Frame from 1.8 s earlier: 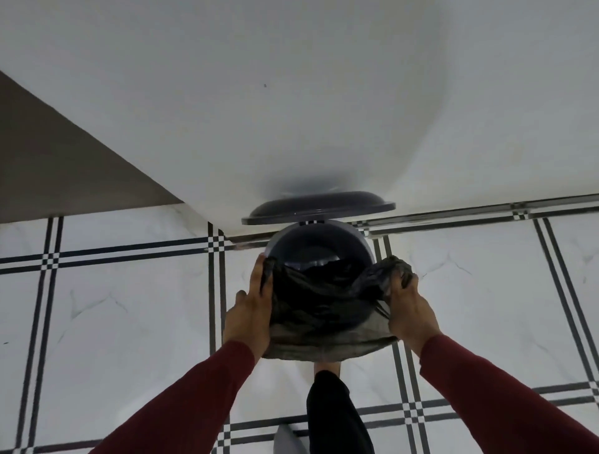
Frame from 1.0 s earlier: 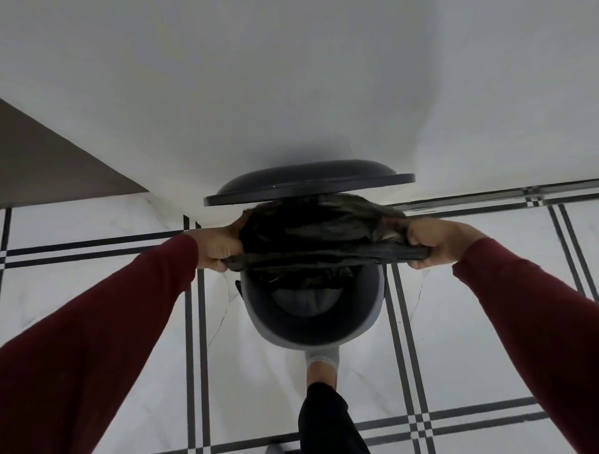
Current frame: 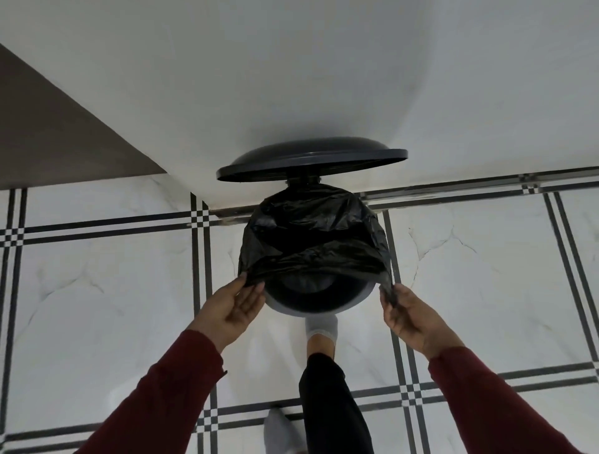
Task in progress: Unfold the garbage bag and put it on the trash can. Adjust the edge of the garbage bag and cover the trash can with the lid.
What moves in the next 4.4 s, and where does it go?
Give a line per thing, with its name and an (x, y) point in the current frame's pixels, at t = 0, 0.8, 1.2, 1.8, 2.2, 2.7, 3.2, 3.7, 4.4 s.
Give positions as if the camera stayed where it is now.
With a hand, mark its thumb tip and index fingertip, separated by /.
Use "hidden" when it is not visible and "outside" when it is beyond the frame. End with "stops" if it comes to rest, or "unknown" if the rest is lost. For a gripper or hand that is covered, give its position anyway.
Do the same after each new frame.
black garbage bag: (314, 236) (313, 261) (309, 251) (311, 253) (313, 250) (317, 245) (315, 245) (311, 247) (308, 253)
left hand: (250, 278)/(255, 278) (259, 326)/(261, 312) (250, 295)/(258, 293) (246, 287)/(265, 284) (271, 274)/(256, 269) (275, 273)/(258, 267) (274, 272)/(257, 265) (253, 256)/(254, 264) (235, 251)/(229, 247)
right hand: (390, 292)/(391, 285) (367, 308)/(366, 296) (378, 285)/(363, 287) (372, 291)/(359, 288) (309, 255)/(310, 254) (309, 258)/(310, 241) (311, 255)/(314, 256) (295, 259)/(299, 260) (312, 237)/(306, 237)

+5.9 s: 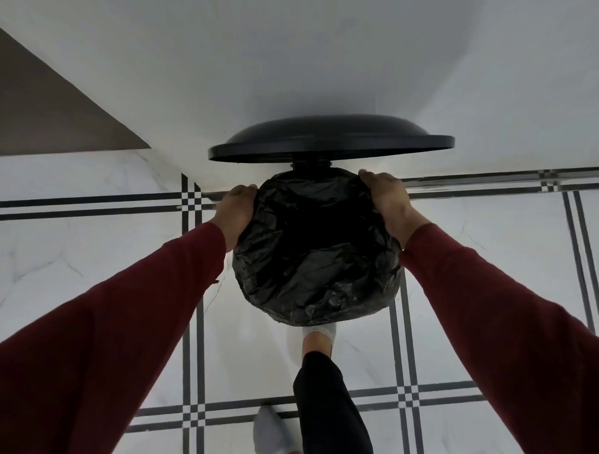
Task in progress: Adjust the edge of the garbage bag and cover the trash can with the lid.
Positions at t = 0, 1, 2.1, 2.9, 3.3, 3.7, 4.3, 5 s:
left hand: (252, 187)/(259, 197) (253, 181)/(261, 194) (241, 224)/(251, 238) (267, 314)/(272, 298) (262, 319)/(271, 309) (265, 294)/(274, 292) (253, 296)/(266, 293) (249, 281)/(271, 275)
right hand: (360, 166)/(359, 185) (368, 162)/(361, 193) (386, 206)/(379, 212) (389, 270)/(387, 241) (395, 280)/(384, 270) (389, 297)/(383, 279) (389, 275)/(378, 278) (391, 280)/(372, 269)

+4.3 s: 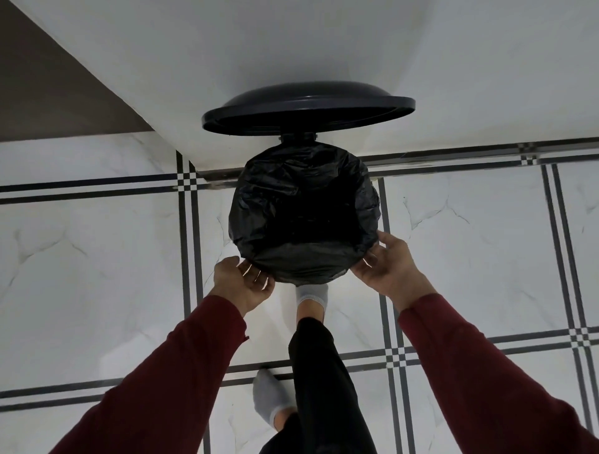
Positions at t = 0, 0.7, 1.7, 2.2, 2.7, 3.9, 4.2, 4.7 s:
left hand: (246, 259)/(258, 257) (243, 246)/(263, 241) (269, 270)/(267, 260) (243, 246)/(259, 246) (243, 249)/(261, 243) (228, 232)/(254, 233) (238, 226)/(252, 229) (228, 236)/(254, 235)
right hand: (370, 237)/(360, 240) (372, 241)/(356, 234) (371, 246)/(353, 241) (354, 259)/(348, 249) (354, 241)/(346, 231) (379, 216)/(345, 216) (381, 219)/(357, 224) (386, 230)/(361, 230)

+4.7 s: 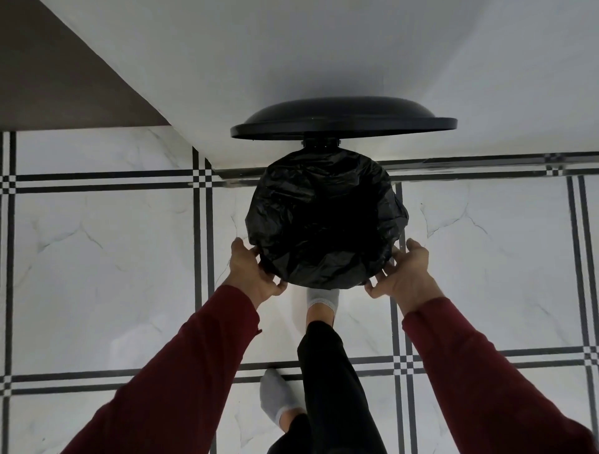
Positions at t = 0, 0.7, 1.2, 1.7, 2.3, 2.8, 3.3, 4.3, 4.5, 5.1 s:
left hand: (245, 241)/(272, 241) (239, 252)/(259, 258) (260, 241)/(280, 241) (246, 232)/(275, 229) (259, 231)/(280, 229) (250, 230)/(265, 232) (242, 227)/(265, 229) (248, 181)/(265, 200) (251, 181)/(259, 193) (259, 186)/(264, 192)
right hand: (407, 242)/(380, 240) (400, 271)/(382, 268) (385, 255)/(362, 244) (403, 236)/(371, 232) (376, 255)/(366, 243) (389, 244)/(368, 237) (396, 238)/(375, 235) (387, 173)/(374, 188) (388, 172)/(373, 184) (383, 176)/(375, 185)

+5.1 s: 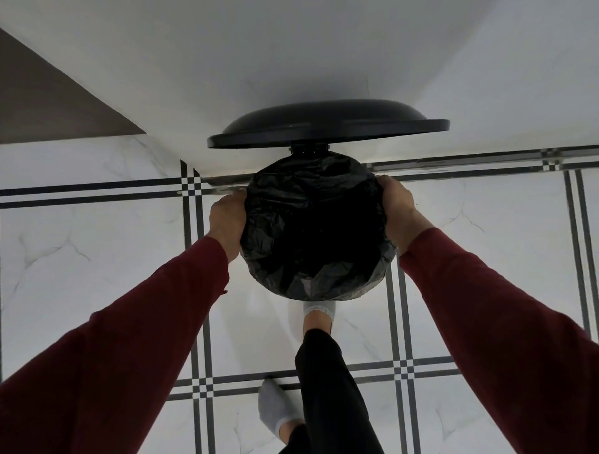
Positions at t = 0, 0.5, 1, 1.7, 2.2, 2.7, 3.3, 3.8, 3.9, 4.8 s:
left hand: (246, 196)/(253, 201) (249, 184)/(260, 191) (240, 182)/(251, 198) (244, 270)/(271, 265) (263, 261)/(269, 258) (241, 248)/(263, 251) (242, 248)/(260, 249) (245, 241)/(263, 244) (242, 244)/(262, 247) (235, 239)/(259, 243)
right hand: (375, 181)/(366, 191) (385, 180)/(368, 189) (391, 186)/(383, 189) (395, 253)/(376, 254) (379, 257)/(367, 251) (395, 240)/(370, 242) (391, 242)/(388, 248) (395, 234)/(373, 232) (395, 239)/(374, 241) (382, 177)/(367, 189)

